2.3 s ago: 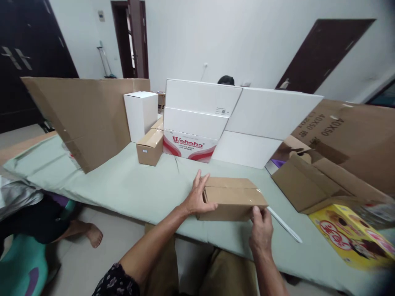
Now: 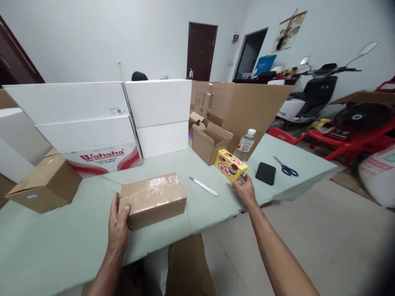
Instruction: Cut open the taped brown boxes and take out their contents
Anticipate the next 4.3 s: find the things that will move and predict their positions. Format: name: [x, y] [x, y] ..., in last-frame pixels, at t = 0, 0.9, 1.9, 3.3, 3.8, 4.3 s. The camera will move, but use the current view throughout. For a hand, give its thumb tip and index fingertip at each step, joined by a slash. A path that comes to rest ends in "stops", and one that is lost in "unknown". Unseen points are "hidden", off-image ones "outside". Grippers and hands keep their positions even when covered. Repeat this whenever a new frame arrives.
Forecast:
yellow snack box: [231, 165] hidden [223, 165] stops
white utility knife: [204, 187] [204, 187] [203, 171] [159, 177] hidden hidden
left hand: [127, 200]/[116, 193] [126, 205]/[120, 195] [130, 200]/[121, 188] [130, 200]/[126, 179] stops

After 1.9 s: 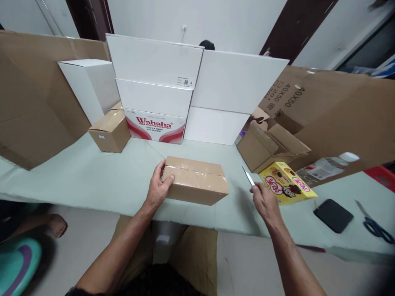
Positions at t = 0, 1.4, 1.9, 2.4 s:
white utility knife: [250, 178] [203, 165] hidden hidden
left hand: [173, 175]/[166, 160] [172, 174]/[172, 154] stops
right hand: [252, 185]/[248, 186] [203, 169]/[205, 171] unknown

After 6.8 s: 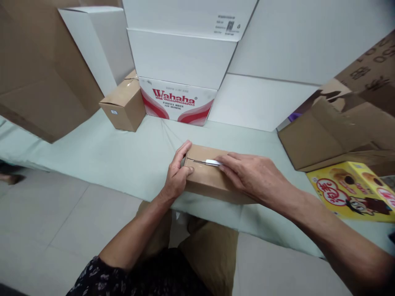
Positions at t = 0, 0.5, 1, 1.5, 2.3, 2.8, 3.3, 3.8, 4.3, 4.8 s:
long brown cardboard box: [213, 174] [212, 169] [211, 168] [208, 168] [216, 171] [224, 173] [226, 175] [228, 176] [227, 179] [224, 184]
white utility knife: [212, 163] [214, 157] [212, 155] [204, 156] [222, 162] [262, 172] [308, 185] [274, 184] [308, 194] [308, 194]
left hand: [190, 169]/[191, 143] [198, 172]/[195, 142] [196, 168]/[200, 143] [193, 169]/[199, 144] [191, 171]/[199, 149] [190, 171]/[198, 154] [191, 169]/[198, 154] [193, 174]/[188, 155] [193, 179]/[192, 178] [184, 190]/[191, 188]
right hand: [223, 165]/[219, 167] [229, 165]/[225, 167] [226, 165]/[222, 166] [226, 165]/[218, 168] [243, 171]/[235, 170] unknown

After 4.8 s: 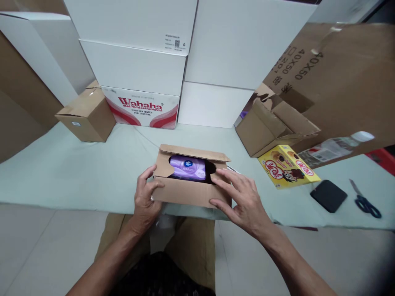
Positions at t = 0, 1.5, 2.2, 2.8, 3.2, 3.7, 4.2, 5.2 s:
long brown cardboard box: [190, 178] [192, 167] [195, 168] [195, 169] [195, 168] [193, 167] [195, 171] [192, 168]
purple tissue pack: [188, 168] [188, 168] [188, 168] [188, 168] [188, 168] [188, 168] [185, 167] [256, 149]
left hand: [158, 191]/[162, 186] [165, 163]/[166, 162] [175, 179]/[168, 159] [174, 180]/[168, 157] [172, 178]/[167, 159] [178, 181]/[177, 174] [187, 197]/[180, 177] [182, 199]/[182, 170]
right hand: [210, 197]/[210, 180] [203, 163]/[203, 148] [233, 161]/[227, 152] [227, 159]/[218, 154] [220, 161]/[215, 148] [218, 161]/[217, 155] [194, 177]/[184, 157] [264, 159]/[265, 134]

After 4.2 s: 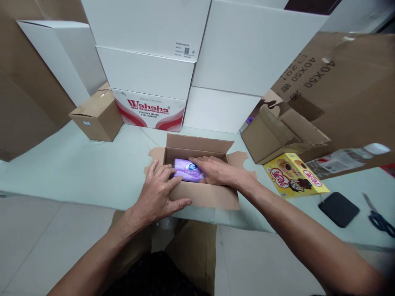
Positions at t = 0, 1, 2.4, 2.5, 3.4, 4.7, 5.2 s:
long brown cardboard box: [199, 174] [194, 171] [191, 163] [194, 163] [189, 165] [195, 173] [195, 173]
purple tissue pack: [189, 170] [256, 156] [279, 184] [296, 178] [260, 146] [254, 134] [223, 145]
left hand: [189, 200]/[183, 179] [184, 201]/[185, 173] [162, 179]/[175, 169] [165, 182]/[179, 169] [177, 184]/[182, 179] [190, 130]/[208, 143] [196, 141]/[197, 138]
right hand: [197, 180]/[187, 160] [268, 167]/[271, 141] [287, 192]/[295, 176] [305, 186]/[323, 169] [253, 168]/[299, 133] [267, 136]/[264, 117] [262, 116]/[234, 136]

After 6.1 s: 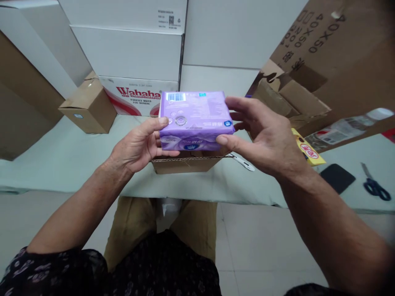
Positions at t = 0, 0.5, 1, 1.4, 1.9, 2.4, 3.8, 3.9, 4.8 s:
long brown cardboard box: [186, 161] [186, 161] [186, 161] [186, 161] [192, 151] [207, 163] stops
purple tissue pack: [196, 120] [207, 110] [216, 105] [201, 100] [197, 96] [219, 113] [259, 124] [263, 131] [177, 125]
left hand: [171, 117]/[176, 114] [187, 103]/[188, 106] [199, 92]/[198, 98] [183, 93]/[183, 94] [178, 88]/[178, 92] [202, 101]/[202, 106] [230, 127]/[227, 112] [231, 136]/[225, 116] [159, 133]/[160, 113]
right hand: [213, 141]/[221, 101] [222, 125]/[231, 91] [228, 115]/[229, 97] [229, 140]/[227, 118] [224, 162]/[215, 166] [245, 132]/[246, 110] [322, 169]/[307, 118] [332, 181]/[314, 125] [236, 177]/[229, 165]

